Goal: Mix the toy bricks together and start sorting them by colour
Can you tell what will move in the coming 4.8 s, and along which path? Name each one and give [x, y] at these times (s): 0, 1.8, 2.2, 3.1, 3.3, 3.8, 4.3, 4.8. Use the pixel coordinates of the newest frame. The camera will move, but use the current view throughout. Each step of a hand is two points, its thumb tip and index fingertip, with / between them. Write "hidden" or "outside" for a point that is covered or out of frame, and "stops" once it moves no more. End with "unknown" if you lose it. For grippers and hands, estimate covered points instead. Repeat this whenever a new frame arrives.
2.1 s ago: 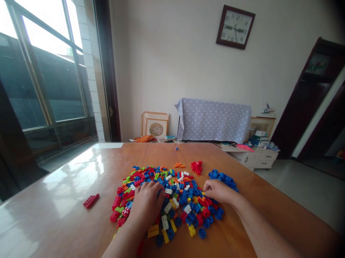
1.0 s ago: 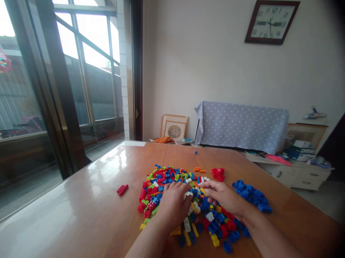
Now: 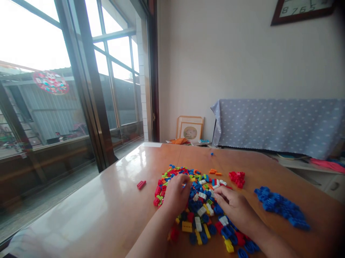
long yellow toy brick: hidden [150, 168] [150, 168] [145, 189] stops
left hand: [190, 183]/[190, 184] [151, 166]/[151, 167] [150, 169]/[150, 171] [143, 189]/[142, 189] [146, 189]/[142, 190] [147, 188]/[143, 189] [185, 213]/[184, 195] [204, 200]/[199, 186]
right hand: [215, 195]/[214, 198] [218, 196]/[218, 202] [219, 195]/[219, 201] [224, 192]/[223, 198] [225, 191]/[225, 199] stops

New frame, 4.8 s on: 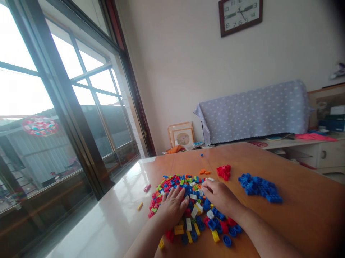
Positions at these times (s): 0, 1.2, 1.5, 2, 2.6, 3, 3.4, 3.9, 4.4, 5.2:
left hand: [189, 202]/[186, 190] [177, 196]/[180, 194] [182, 202]/[184, 202] [191, 212]/[193, 209] [199, 216]/[201, 214] [196, 199]/[197, 200] [185, 190]/[189, 191] [186, 195]/[186, 193] [187, 197]/[189, 198] [188, 199]/[191, 198]
right hand: [205, 188]/[206, 194] [205, 189]/[206, 195] [204, 190]/[206, 196] [203, 195]/[204, 199] [203, 194]/[205, 199] [205, 198]/[203, 199] [205, 206]/[203, 203] [204, 208]/[203, 205] [212, 215]/[209, 213] [205, 214]/[205, 207]

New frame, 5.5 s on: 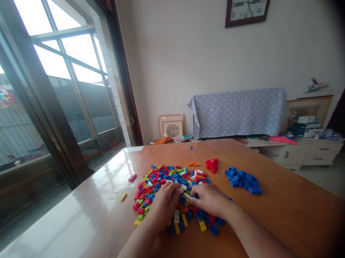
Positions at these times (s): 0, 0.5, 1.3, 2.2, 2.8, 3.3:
small bunch of white toy bricks: [181, 190] [185, 189] [181, 189] [176, 187] stops
left hand: [180, 191]/[183, 190] [181, 191]/[184, 191] [176, 188]/[179, 187] [179, 186]/[177, 187] stops
right hand: [192, 201]/[193, 197] [192, 198]/[191, 195] [188, 191]/[189, 195] [180, 188]/[181, 191] [181, 188]/[181, 188] [178, 196]/[180, 196]

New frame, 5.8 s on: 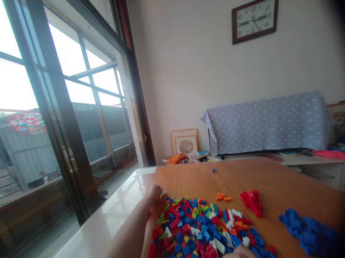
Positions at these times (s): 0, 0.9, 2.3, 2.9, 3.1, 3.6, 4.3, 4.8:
small red toy brick: hidden hidden hidden hidden outside outside [268, 222] [265, 221]
large pile of mixed-colour toy bricks: [201, 233] [203, 246] outside outside stops
left hand: [163, 183]/[162, 181] [183, 194]/[179, 205] [218, 238]/[215, 229] [194, 245]/[196, 240] outside outside outside/[224, 255] [217, 257]/[220, 252]

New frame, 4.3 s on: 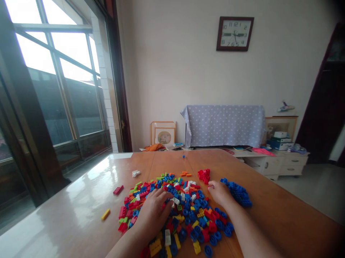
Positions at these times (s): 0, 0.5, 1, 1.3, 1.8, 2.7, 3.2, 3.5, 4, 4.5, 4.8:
small red toy brick: hidden hidden hidden hidden [159, 207] [175, 202] [206, 186] [205, 188] hidden hidden hidden
left hand: [172, 201]/[175, 200] [170, 200]/[173, 199] [170, 201]/[172, 200] [161, 194]/[165, 194] [164, 209]/[162, 207] [173, 210]/[177, 190] [172, 205]/[175, 192] [169, 201]/[171, 191] [167, 199]/[170, 194] [166, 198]/[169, 197] [166, 198]/[169, 199]
right hand: [210, 187]/[207, 187] [210, 187]/[208, 184] [206, 184]/[204, 181] [207, 183]/[204, 180] [201, 185]/[199, 184] [177, 207]/[175, 204] [208, 186]/[208, 182] [214, 177]/[215, 171] [198, 178]/[199, 172] [197, 173]/[200, 168] [195, 172]/[199, 168]

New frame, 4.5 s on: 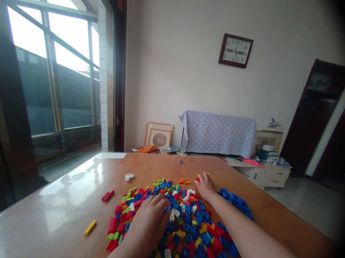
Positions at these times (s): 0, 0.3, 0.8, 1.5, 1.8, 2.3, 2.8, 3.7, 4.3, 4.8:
left hand: [169, 210]/[173, 209] [170, 210]/[172, 211] [170, 209]/[172, 211] [167, 209]/[168, 211] [165, 209]/[166, 211] [170, 228]/[164, 198] [169, 228]/[162, 198] [164, 221]/[167, 206] [161, 221]/[171, 202] [169, 225]/[174, 215]
right hand: [197, 181]/[199, 176] [195, 180]/[198, 176] [195, 177]/[195, 177] [202, 170]/[200, 170] [197, 169]/[195, 169] [156, 183]/[157, 186] [161, 197]/[156, 195] [191, 218]/[183, 217] [198, 204]/[191, 202] [198, 207]/[194, 208]

